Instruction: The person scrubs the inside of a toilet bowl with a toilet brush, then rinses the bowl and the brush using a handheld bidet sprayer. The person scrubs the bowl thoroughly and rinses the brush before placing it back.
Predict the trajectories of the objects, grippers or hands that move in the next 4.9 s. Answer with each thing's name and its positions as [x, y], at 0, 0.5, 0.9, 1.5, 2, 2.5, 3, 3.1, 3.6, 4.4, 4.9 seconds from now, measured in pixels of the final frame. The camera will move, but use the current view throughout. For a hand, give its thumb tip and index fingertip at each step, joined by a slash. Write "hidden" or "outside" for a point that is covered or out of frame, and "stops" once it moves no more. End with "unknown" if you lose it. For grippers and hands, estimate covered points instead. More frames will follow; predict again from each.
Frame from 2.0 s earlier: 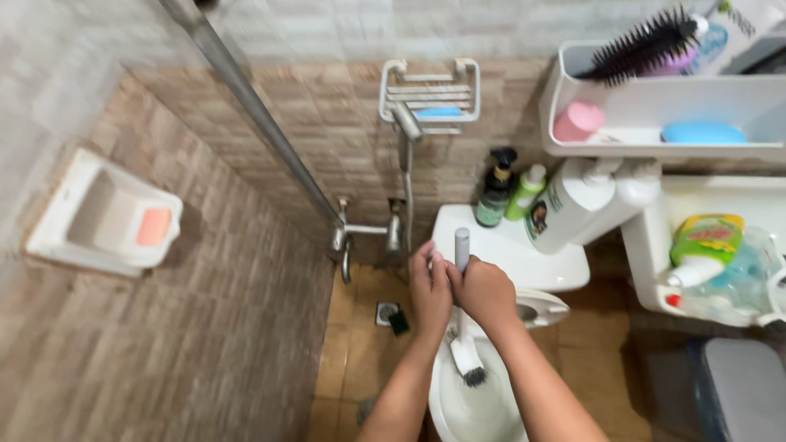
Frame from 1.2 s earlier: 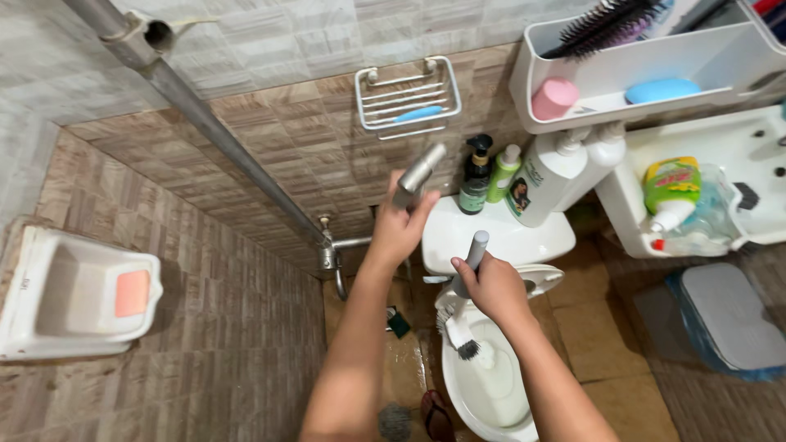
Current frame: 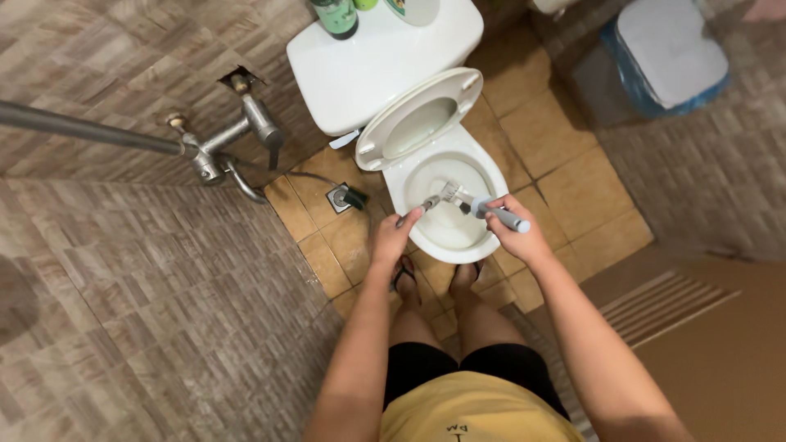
grey and white toilet brush: [481, 206] [491, 214] [501, 221] [505, 221] [504, 215] [490, 209] [459, 207] [457, 208] [464, 182] [503, 59] [477, 37]
chrome handheld bidet sprayer: [420, 210] [415, 214] [416, 219] [412, 225] [423, 231] [427, 238] [433, 233] [432, 229] [437, 211] [501, 73] [493, 66]
left hand: [418, 213]/[405, 233] [414, 216]/[398, 238] [412, 223]/[398, 245] [409, 228]/[396, 248] [425, 232]/[411, 252] [427, 239]/[413, 259] [431, 236]/[411, 255] [430, 231]/[411, 251] [428, 216]/[415, 234] [494, 88]/[496, 105] [492, 83]/[492, 90]
right hand: [488, 217]/[490, 209] [502, 222]/[501, 217] [515, 226]/[513, 223] [527, 220]/[523, 220] [522, 205]/[524, 213] [498, 206]/[499, 205] [462, 190]/[464, 192] [458, 196]/[462, 193] [456, 183]/[462, 179] [489, 30]/[498, 23] [459, 13]/[467, 5]

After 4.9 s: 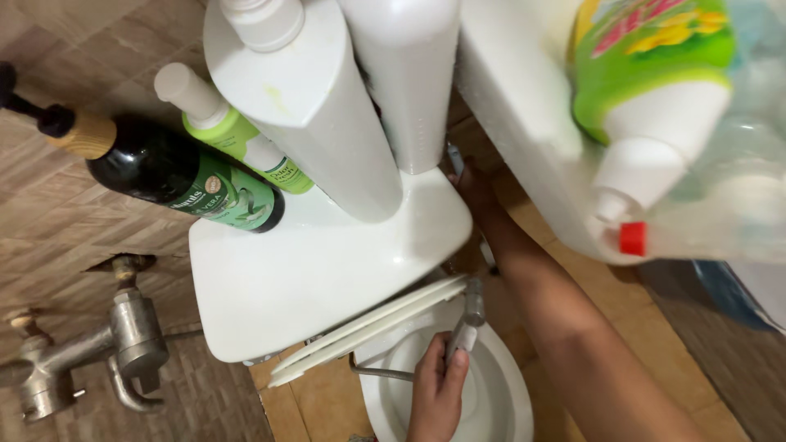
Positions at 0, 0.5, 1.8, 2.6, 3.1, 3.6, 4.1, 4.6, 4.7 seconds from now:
chrome handheld bidet sprayer: [465, 327] [463, 327] [462, 333] outside outside outside outside outside outside
left hand: [464, 350]/[468, 346] [460, 346]/[466, 341] [459, 354]/[462, 346] outside outside [327, 390]/[337, 397] outside outside outside
right hand: [448, 174]/[460, 163] [434, 195]/[441, 178] [442, 179]/[444, 170] outside outside outside outside outside outside

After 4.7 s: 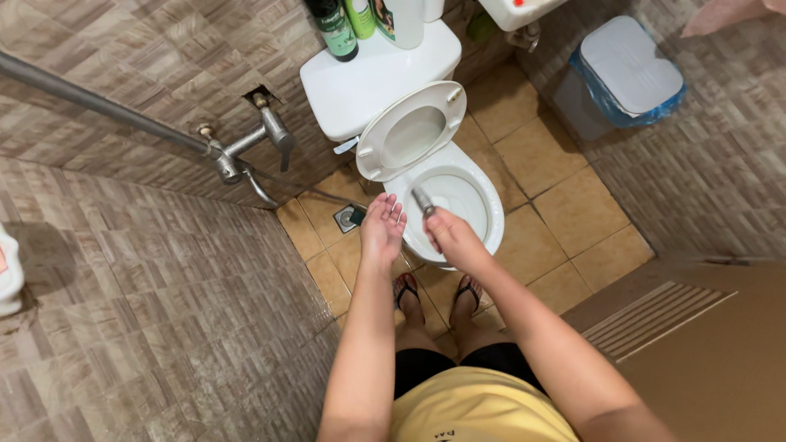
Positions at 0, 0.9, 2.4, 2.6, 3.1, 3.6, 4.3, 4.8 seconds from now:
chrome handheld bidet sprayer: [427, 210] [447, 192] [537, 202] [539, 219] [512, 258] [462, 248] [448, 207] [421, 222]
left hand: [382, 203]/[385, 196] [383, 210]/[385, 202] [412, 221]/[415, 215] [413, 226]/[417, 220] [405, 236]/[410, 230] [389, 242]/[393, 237] [375, 231]/[378, 225] [369, 224]/[373, 218]
right hand: [435, 216]/[431, 231] [449, 196]/[443, 212] [536, 199]/[526, 218] [537, 218]/[527, 236] [511, 254]/[504, 274] [464, 247]/[457, 265] [451, 205]/[440, 221] [422, 222]/[420, 241]

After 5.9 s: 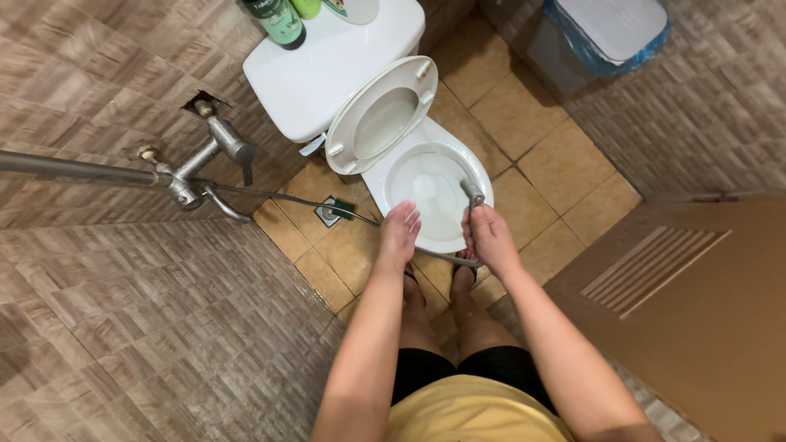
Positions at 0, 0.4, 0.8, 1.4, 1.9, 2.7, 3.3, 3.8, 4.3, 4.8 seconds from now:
chrome handheld bidet sprayer: [474, 200] [431, 182] [464, 149] [433, 168] [418, 179] [475, 169] [501, 159] [478, 132] [434, 177] [453, 214]
white toilet seat ring: [383, 118] [383, 118] [393, 118] [405, 122] [419, 136] [429, 156] [428, 164] [428, 163] [428, 161] [433, 167]
left hand: [402, 209]/[406, 201] [367, 130]/[360, 112] [366, 119]/[364, 102] [374, 127]/[374, 120] [389, 170]/[385, 158] [423, 209]/[418, 192] [421, 216]/[423, 197] [422, 216]/[424, 197] [424, 214]/[418, 199] [435, 221]/[425, 199]
right hand: [475, 208]/[465, 223] [436, 192]/[429, 210] [468, 159]/[457, 180] [439, 173]/[435, 197] [423, 185]/[428, 206] [477, 171]/[479, 197] [502, 159]/[500, 184] [481, 131]/[478, 159] [438, 176]/[443, 202] [460, 209]/[458, 235]

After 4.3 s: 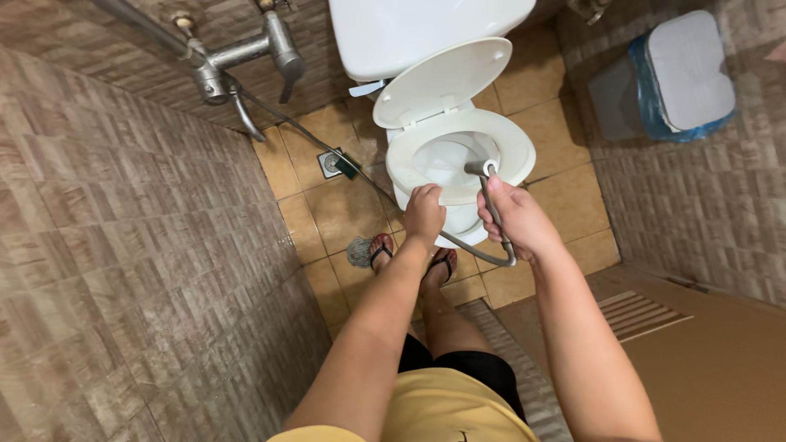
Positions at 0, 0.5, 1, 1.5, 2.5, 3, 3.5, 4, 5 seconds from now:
chrome handheld bidet sprayer: [485, 177] [479, 219] [462, 229] [466, 211] [503, 146] [449, 144] [420, 169] [470, 164] [447, 141]
white toilet seat ring: [459, 156] [461, 163] [449, 180] [444, 176] stops
left hand: [439, 205]/[441, 188] [444, 216]/[445, 191] [441, 246]/[440, 227] [450, 207]/[452, 199] [372, 120]/[378, 110] [353, 137]/[359, 125] [349, 144]/[355, 132] [363, 144]/[369, 134] [412, 63]/[409, 45]
right hand: [491, 177]/[481, 204] [488, 217]/[473, 241] [469, 231]/[447, 237] [467, 218]/[454, 214] [498, 157]/[483, 162] [450, 155]/[436, 162] [421, 177]/[413, 188] [470, 170]/[457, 182] [445, 154]/[431, 159]

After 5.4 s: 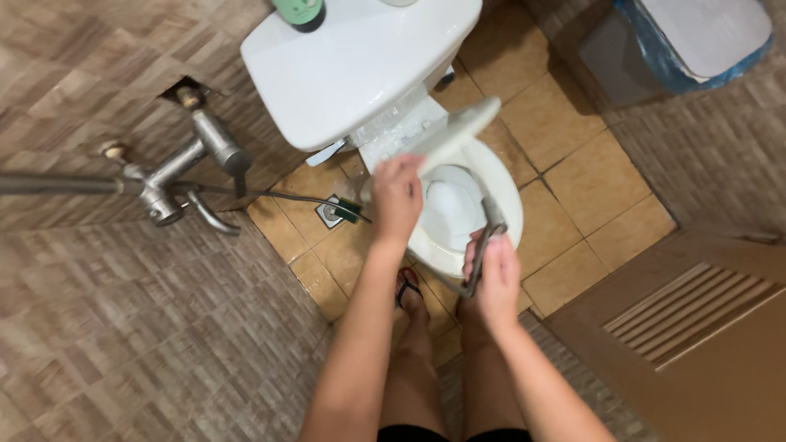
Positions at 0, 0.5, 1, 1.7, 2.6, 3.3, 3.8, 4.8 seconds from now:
chrome handheld bidet sprayer: [491, 227] [505, 271] [516, 284] [542, 286] [526, 273] [475, 280] [471, 272] [526, 231]
white toilet lid: [432, 147] [467, 205] stops
left hand: [417, 177]/[425, 156] [482, 273]/[500, 243] [497, 263]/[496, 257] [438, 242]/[446, 241] [399, 250]/[406, 240] [396, 259]/[403, 246] [396, 257]/[401, 243] [404, 257]/[409, 241]
right hand: [497, 240]/[475, 237] [508, 280]/[490, 274] [516, 291]/[501, 292] [543, 293]/[528, 302] [529, 278]/[523, 293] [483, 290]/[481, 299] [477, 285]/[474, 287] [530, 244]/[520, 260]

